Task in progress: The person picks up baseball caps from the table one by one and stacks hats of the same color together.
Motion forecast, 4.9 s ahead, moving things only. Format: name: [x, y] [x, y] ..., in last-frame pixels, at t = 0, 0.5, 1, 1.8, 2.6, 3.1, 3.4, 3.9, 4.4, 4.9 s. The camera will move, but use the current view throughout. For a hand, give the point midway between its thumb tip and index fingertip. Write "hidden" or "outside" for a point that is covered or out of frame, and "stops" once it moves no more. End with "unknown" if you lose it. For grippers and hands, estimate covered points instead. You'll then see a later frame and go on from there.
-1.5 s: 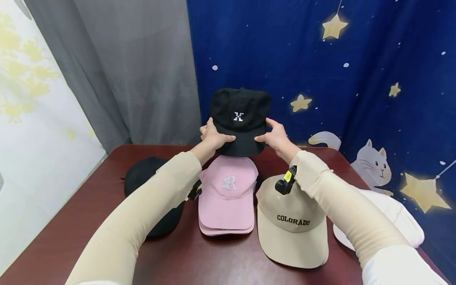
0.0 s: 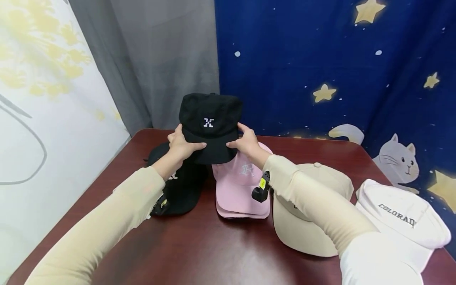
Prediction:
black cap with white X logo: [210, 127] [190, 135] [178, 145] [167, 158] [169, 171] stops
left hand: [187, 133] [167, 142] [154, 152] [144, 166] [148, 177] [149, 179] [149, 180] [148, 180] [148, 176] [151, 165]
right hand: [228, 133] [210, 141] [198, 151] [187, 164] [188, 176] [189, 178] [189, 179] [188, 179] [189, 178] [191, 168]

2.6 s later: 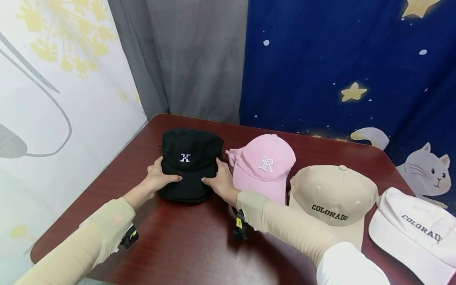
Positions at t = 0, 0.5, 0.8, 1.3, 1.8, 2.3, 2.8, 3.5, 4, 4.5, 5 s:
left hand: [166, 166] [166, 168] [167, 169] [165, 169] [165, 165] [170, 154] [185, 139] [216, 129] [245, 128] [265, 129] [288, 132]
right hand: [206, 168] [206, 170] [206, 171] [206, 171] [207, 170] [210, 161] [224, 147] [248, 137] [268, 132] [288, 129] [312, 129]

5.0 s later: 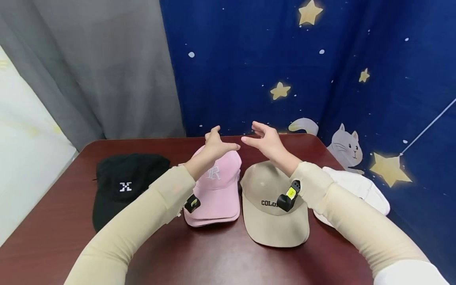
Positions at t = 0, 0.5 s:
left hand: [224, 136] [245, 136]
right hand: [244, 129] [269, 128]

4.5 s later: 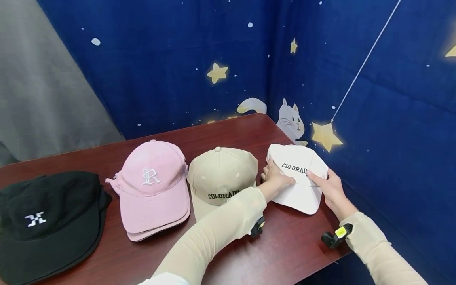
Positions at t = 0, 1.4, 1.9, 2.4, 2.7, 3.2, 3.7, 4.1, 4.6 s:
white Colorado cap: [297, 176] [287, 179] [288, 183] stops
left hand: [278, 170] [274, 181] [274, 187] [273, 191] [272, 192] [271, 191] [263, 189] [254, 189] [212, 187]
right hand: [311, 168] [299, 162] [296, 165] [294, 167] [296, 165] [304, 162] [302, 155] [284, 153] [252, 146]

